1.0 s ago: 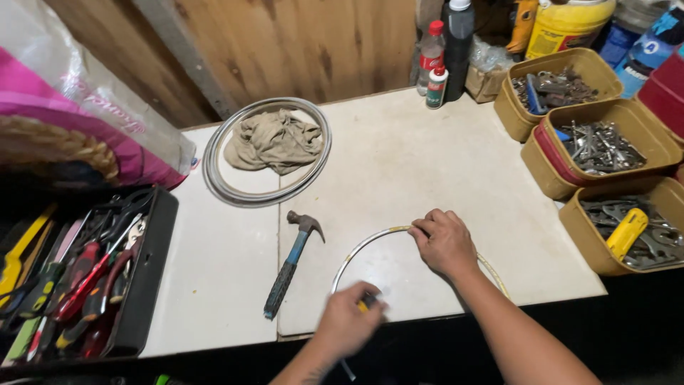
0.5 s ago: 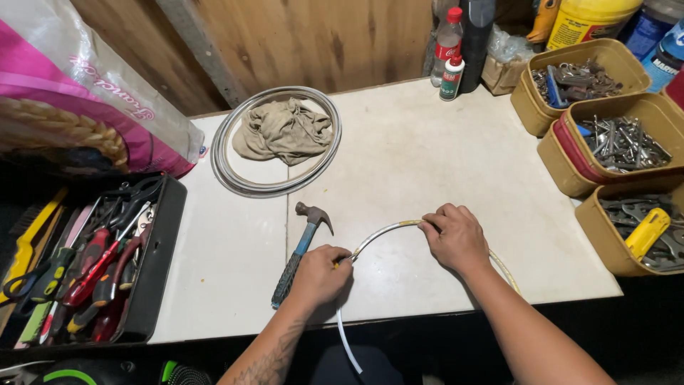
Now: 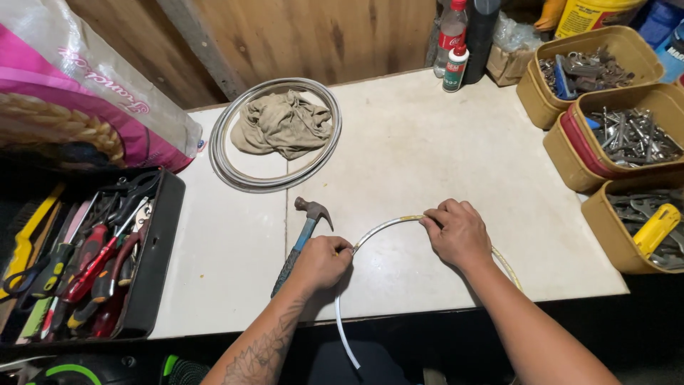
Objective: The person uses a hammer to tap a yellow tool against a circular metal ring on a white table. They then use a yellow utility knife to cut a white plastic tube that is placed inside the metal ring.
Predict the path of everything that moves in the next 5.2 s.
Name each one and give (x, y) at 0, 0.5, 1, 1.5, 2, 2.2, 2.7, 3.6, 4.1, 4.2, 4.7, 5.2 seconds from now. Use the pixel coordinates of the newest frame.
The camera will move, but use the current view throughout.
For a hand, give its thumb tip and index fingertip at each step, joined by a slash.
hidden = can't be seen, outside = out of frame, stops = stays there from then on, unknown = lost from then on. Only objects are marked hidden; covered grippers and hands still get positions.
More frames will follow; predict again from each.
open circular metal ring: (430, 297) (429, 296) (429, 296) (431, 295) (431, 297) (431, 296) (432, 297) (452, 296) (500, 289) (496, 285) (451, 260) (459, 266)
yellow utility knife: (342, 253) (342, 253) (340, 253) (336, 246) (340, 254) (339, 254) (335, 247) (301, 276) (331, 269) (333, 270) (324, 300) (420, 336)
left hand: (349, 252)/(352, 249) (349, 251)/(351, 249) (348, 249)/(348, 249) (342, 240)/(343, 241) (346, 254)/(350, 249) (347, 253)/(351, 248) (342, 244)/(344, 243) (305, 279)/(302, 258) (332, 279)/(332, 259) (332, 286)/(334, 263) (325, 306)/(320, 294) (342, 287)/(334, 290)
right hand: (424, 220)/(427, 216) (425, 219)/(427, 217) (426, 219)/(427, 216) (425, 219)/(429, 215) (425, 219)/(428, 215) (425, 219)/(428, 216) (425, 218)/(428, 215) (470, 212)/(470, 204) (518, 198)/(516, 192) (486, 195)/(483, 188) (378, 215)/(375, 199) (423, 349)/(417, 333)

